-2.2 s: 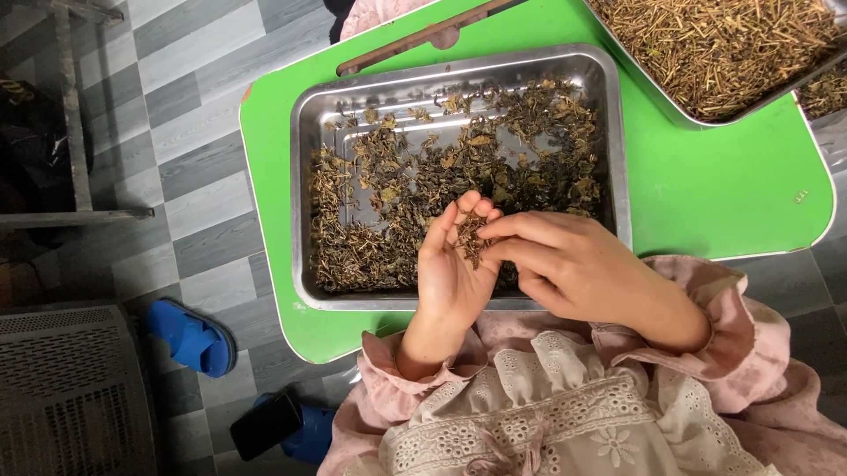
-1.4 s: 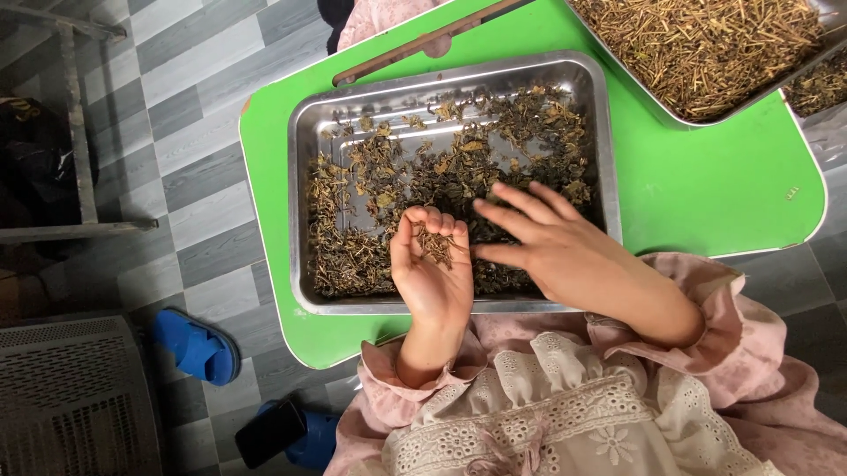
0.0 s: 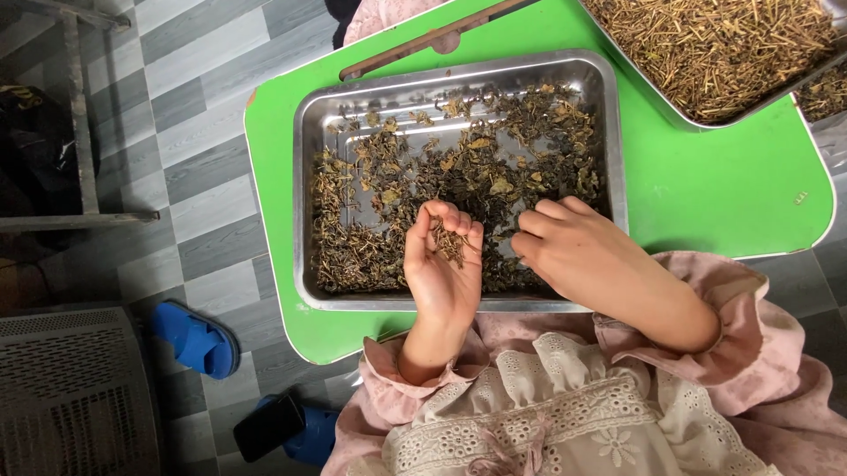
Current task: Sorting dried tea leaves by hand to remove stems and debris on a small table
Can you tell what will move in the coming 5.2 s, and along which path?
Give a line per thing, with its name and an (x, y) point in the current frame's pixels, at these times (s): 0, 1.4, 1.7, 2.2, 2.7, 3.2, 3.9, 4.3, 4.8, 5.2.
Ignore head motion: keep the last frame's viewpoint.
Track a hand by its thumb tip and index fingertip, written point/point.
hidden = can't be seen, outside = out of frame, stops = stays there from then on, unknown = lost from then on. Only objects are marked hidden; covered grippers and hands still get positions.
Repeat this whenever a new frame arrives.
handful of light brown tea stems: (447, 242) (465, 237) stops
left hand: (423, 213)/(439, 216) (439, 209)/(462, 197) (440, 208)/(464, 196) (439, 209)/(466, 191) stops
right hand: (529, 260)/(532, 251) (525, 256)/(528, 255) (527, 255)/(531, 258) (530, 257)/(535, 252) (528, 247)/(538, 250) (531, 249)/(533, 243) (495, 203)/(498, 197) (553, 205)/(553, 196) (564, 203)/(533, 167) (552, 205)/(560, 191)

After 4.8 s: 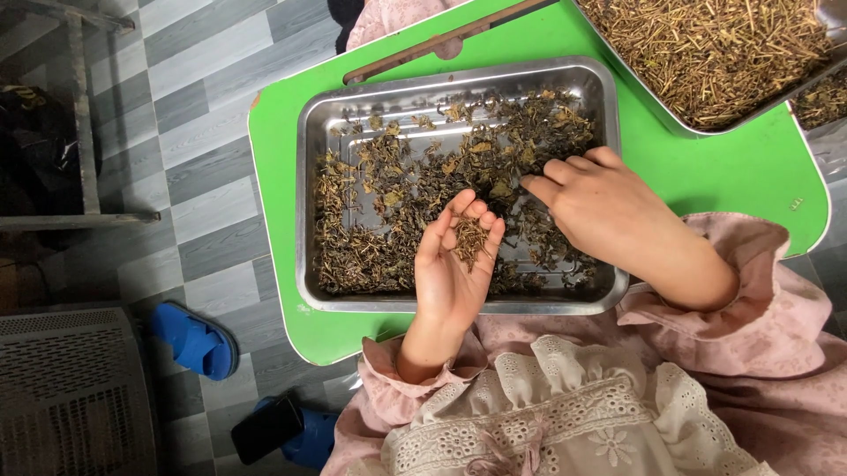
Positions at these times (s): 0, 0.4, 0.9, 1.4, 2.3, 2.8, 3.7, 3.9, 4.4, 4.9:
right hand: (564, 207)/(533, 172) (553, 209)/(560, 196) (560, 210)/(565, 198) (551, 202)/(560, 195) (543, 201)/(549, 189) (549, 192)/(559, 188) (541, 208)/(543, 193) (544, 208)/(549, 196) (550, 196)/(561, 198) (549, 207)/(558, 202)

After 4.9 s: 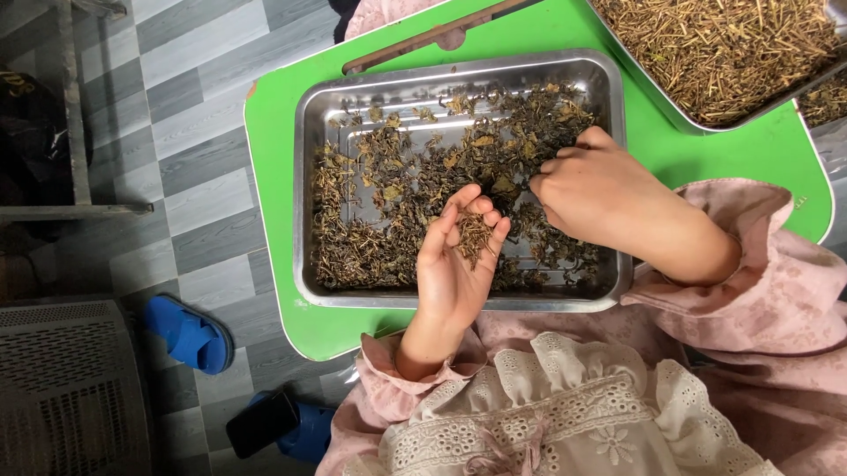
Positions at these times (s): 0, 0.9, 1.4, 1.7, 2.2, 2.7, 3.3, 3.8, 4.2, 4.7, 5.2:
small dark tea leaf with stem: hidden hidden hidden hidden hidden hidden (527, 220) (551, 208) (778, 93) (704, 134) (527, 219)
left hand: (449, 209)/(473, 188) (451, 208)/(473, 188) (448, 207)/(476, 189) (445, 208)/(472, 189) (449, 209)/(473, 190) (449, 211)/(473, 190) (469, 210)/(476, 235) (474, 194)/(489, 223) (497, 54)/(527, 73) outside (512, 230)/(524, 210)
right hand: (552, 203)/(561, 197) (547, 222)/(551, 215) (536, 194)/(532, 186) (599, 212)/(591, 214) (575, 208)/(569, 201) (564, 228)/(555, 202) (530, 216)/(537, 223) (548, 212)/(550, 212) (748, 109)/(765, 108) (686, 152)/(701, 144) (522, 236)/(530, 244)

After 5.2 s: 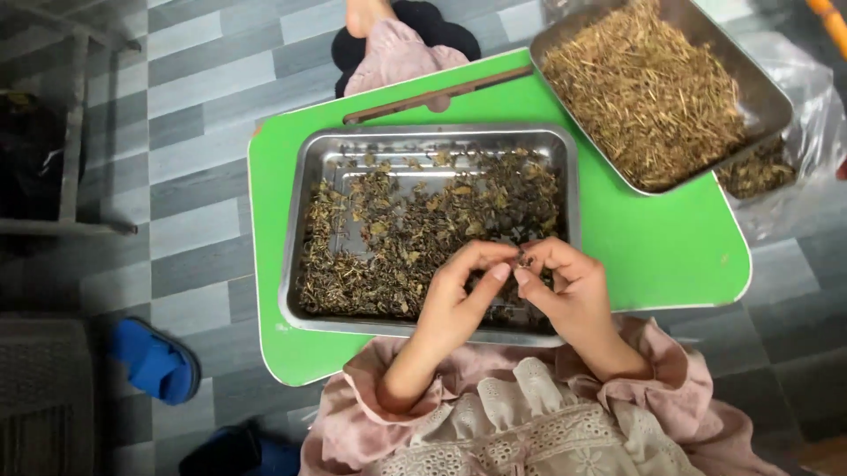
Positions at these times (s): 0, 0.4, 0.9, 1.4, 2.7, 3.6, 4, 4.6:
small dark tea leaf with stem: (521, 260) (514, 268) (509, 268) stops
left hand: (508, 270)/(520, 253) (504, 270)/(510, 264) (507, 271)/(504, 272) (502, 270)/(507, 275) (498, 273)/(499, 278) stops
right hand: (517, 276)/(523, 283) (515, 279)/(518, 279) (511, 279)/(508, 249) (509, 278)/(504, 264) (509, 282)/(504, 271) stops

